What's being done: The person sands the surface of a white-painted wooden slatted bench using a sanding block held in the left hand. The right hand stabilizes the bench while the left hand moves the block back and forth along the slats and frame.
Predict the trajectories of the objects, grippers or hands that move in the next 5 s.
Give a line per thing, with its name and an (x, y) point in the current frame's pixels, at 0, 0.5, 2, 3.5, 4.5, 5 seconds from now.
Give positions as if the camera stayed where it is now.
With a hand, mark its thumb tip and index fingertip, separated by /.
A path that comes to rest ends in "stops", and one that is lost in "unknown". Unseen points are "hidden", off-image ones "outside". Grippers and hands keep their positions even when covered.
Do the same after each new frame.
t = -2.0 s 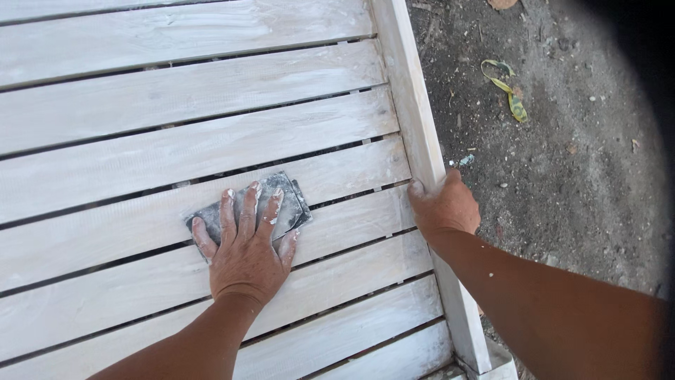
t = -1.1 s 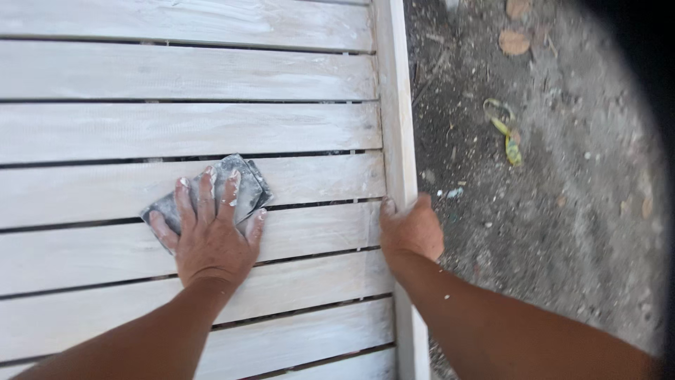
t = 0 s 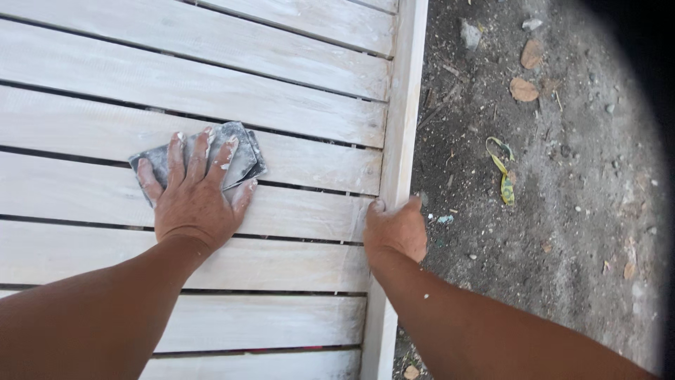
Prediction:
gray sandpaper sanding block: (198, 165) (183, 157) (271, 70) (125, 51) outside outside
left hand: (249, 185)/(231, 142) (237, 181)/(221, 137) (309, 64)/(294, 24) (158, 56)/(90, 7) outside/(125, 4) outside
right hand: (375, 204)/(403, 210) (377, 171)/(405, 171) (370, 141)/(393, 155) (377, 140)/(400, 153) stops

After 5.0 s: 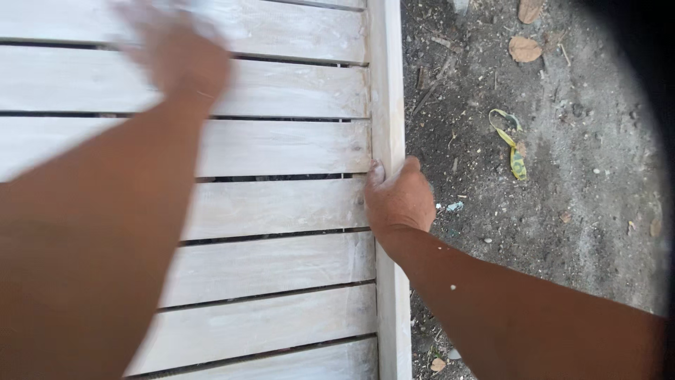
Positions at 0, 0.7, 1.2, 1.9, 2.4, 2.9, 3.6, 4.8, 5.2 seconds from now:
gray sandpaper sanding block: (169, 21) (124, 42) (49, 41) (23, 87) (276, 205) outside outside (178, 287) (52, 211)
left hand: (219, 27)/outside (172, 23)/outside (109, 33)/(99, 29) (86, 98)/(63, 63) (296, 228)/(286, 186) outside outside (190, 292)/(130, 251) (69, 249)/(44, 210)
right hand: (374, 164)/(399, 174) (370, 161)/(396, 172) (369, 162)/(395, 173) (372, 165)/(399, 174) (366, 169)/(397, 180) (366, 167)/(398, 171) (371, 170)/(410, 167) (359, 266)/(393, 270) (353, 259)/(385, 261)

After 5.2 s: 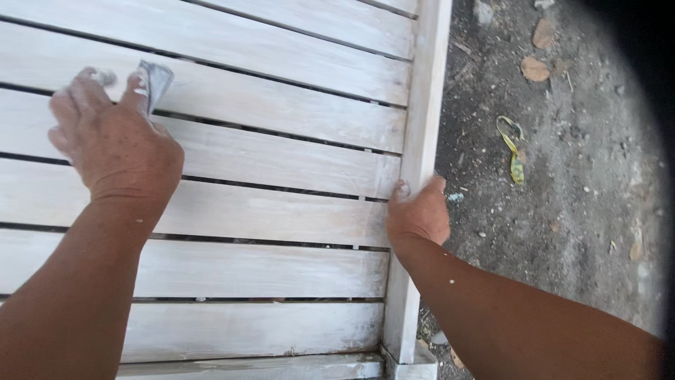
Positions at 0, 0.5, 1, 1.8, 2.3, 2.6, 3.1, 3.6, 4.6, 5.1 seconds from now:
gray sandpaper sanding block: (150, 90) (332, 170) (61, 136) (47, 73) (311, 135) (139, 103) (258, 95) (248, 110) (255, 148) (260, 147)
left hand: (158, 128)/(140, 90) (360, 180)/(362, 144) (121, 112)/(72, 82) (104, 51)/(62, 17) (338, 138)/(338, 96) (193, 84)/(161, 47) (307, 96)/(297, 59) (285, 107)/(272, 68) (295, 145)/(279, 104) (304, 148)/(289, 108)
right hand: (400, 184)/(427, 188) (406, 177)/(433, 178) (402, 177)/(428, 183) (400, 180)/(426, 188) (396, 179)/(423, 185) (401, 176)/(429, 181) (402, 166)/(423, 181) (391, 178)/(431, 184) (392, 103)/(419, 120) (398, 57)/(414, 77)

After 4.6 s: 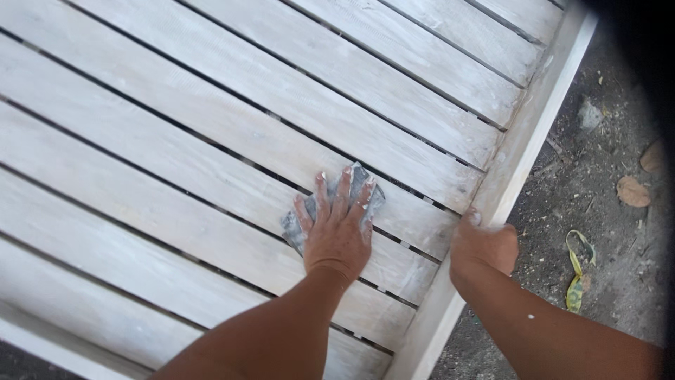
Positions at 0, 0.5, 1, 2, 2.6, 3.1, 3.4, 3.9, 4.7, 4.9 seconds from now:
gray sandpaper sanding block: (333, 209) (338, 209) (336, 212) (329, 212) (368, 193) (365, 194) (372, 192) (445, 99) (417, 27) outside
left hand: (369, 220)/(369, 179) (375, 223)/(375, 185) (373, 224)/(374, 187) (371, 213)/(366, 176) (406, 192)/(392, 157) (402, 192)/(385, 157) (404, 188)/(390, 153) (479, 96)/(471, 59) (440, 22)/outside outside
right hand: (470, 211)/(489, 234) (489, 171)/(497, 191) (488, 185)/(497, 207) (482, 185)/(502, 197) (536, 109)/(551, 114) (548, 84)/(570, 86) (557, 86)/(580, 88) (548, 82)/(575, 86) (539, 83)/(570, 88) (540, 88)/(571, 92)

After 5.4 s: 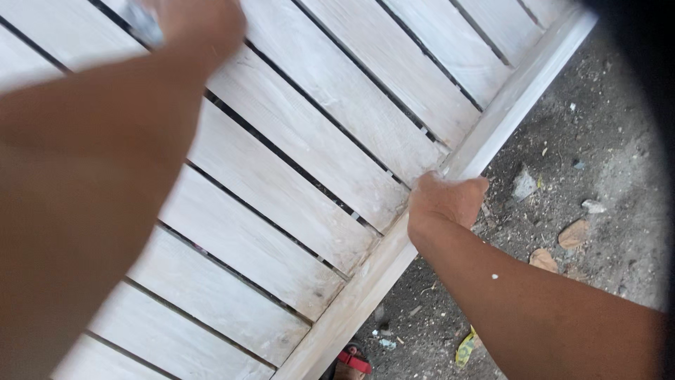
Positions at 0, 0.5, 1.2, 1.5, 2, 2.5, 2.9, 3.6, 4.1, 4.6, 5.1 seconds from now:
gray sandpaper sanding block: (156, 16) (171, 19) (293, 125) (248, 92) (260, 124) (311, 169) (141, 59) (134, 65) (135, 73) (185, 97) (288, 53)
left hand: (229, 8)/outside (241, 24)/(232, 19) (319, 132)/(323, 86) (298, 118)/(303, 73) (280, 132)/(288, 89) (339, 169)/(332, 121) (197, 44)/outside (192, 53)/outside (190, 58)/(163, 9) (239, 82)/(210, 40) (323, 61)/(316, 24)
right hand: (430, 174)/(463, 184) (427, 172)/(460, 182) (428, 169)/(467, 180) (432, 172)/(470, 183) (457, 163)/(466, 185) (446, 163)/(461, 188) (443, 169)/(459, 193) (475, 145)/(506, 157) (483, 134)/(516, 146) (520, 108)/(524, 137) (522, 102)/(529, 129)

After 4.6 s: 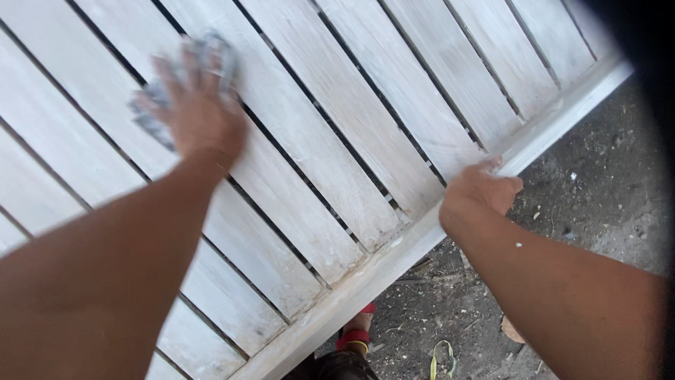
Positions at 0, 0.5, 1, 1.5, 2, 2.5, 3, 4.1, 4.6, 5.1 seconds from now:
gray sandpaper sanding block: (186, 91) (291, 70) (357, 153) (243, 28) (270, 38) (414, 135) (404, 120) hidden (381, 159) (397, 242)
left hand: (239, 88)/(221, 45) (322, 84)/(322, 49) (389, 157)/(396, 122) (288, 28)/(275, 7) (315, 34)/(299, 4) (432, 143)/(451, 115) (425, 134)/(442, 96) unknown
right hand: (497, 163)/(497, 190) (499, 158)/(504, 183) (495, 159)/(499, 187) (497, 159)/(500, 185) (500, 160)/(505, 187) (504, 154)/(504, 180) (506, 162)/(504, 185) (500, 168)/(495, 195) (499, 169)/(496, 196) (526, 175)/(494, 178)

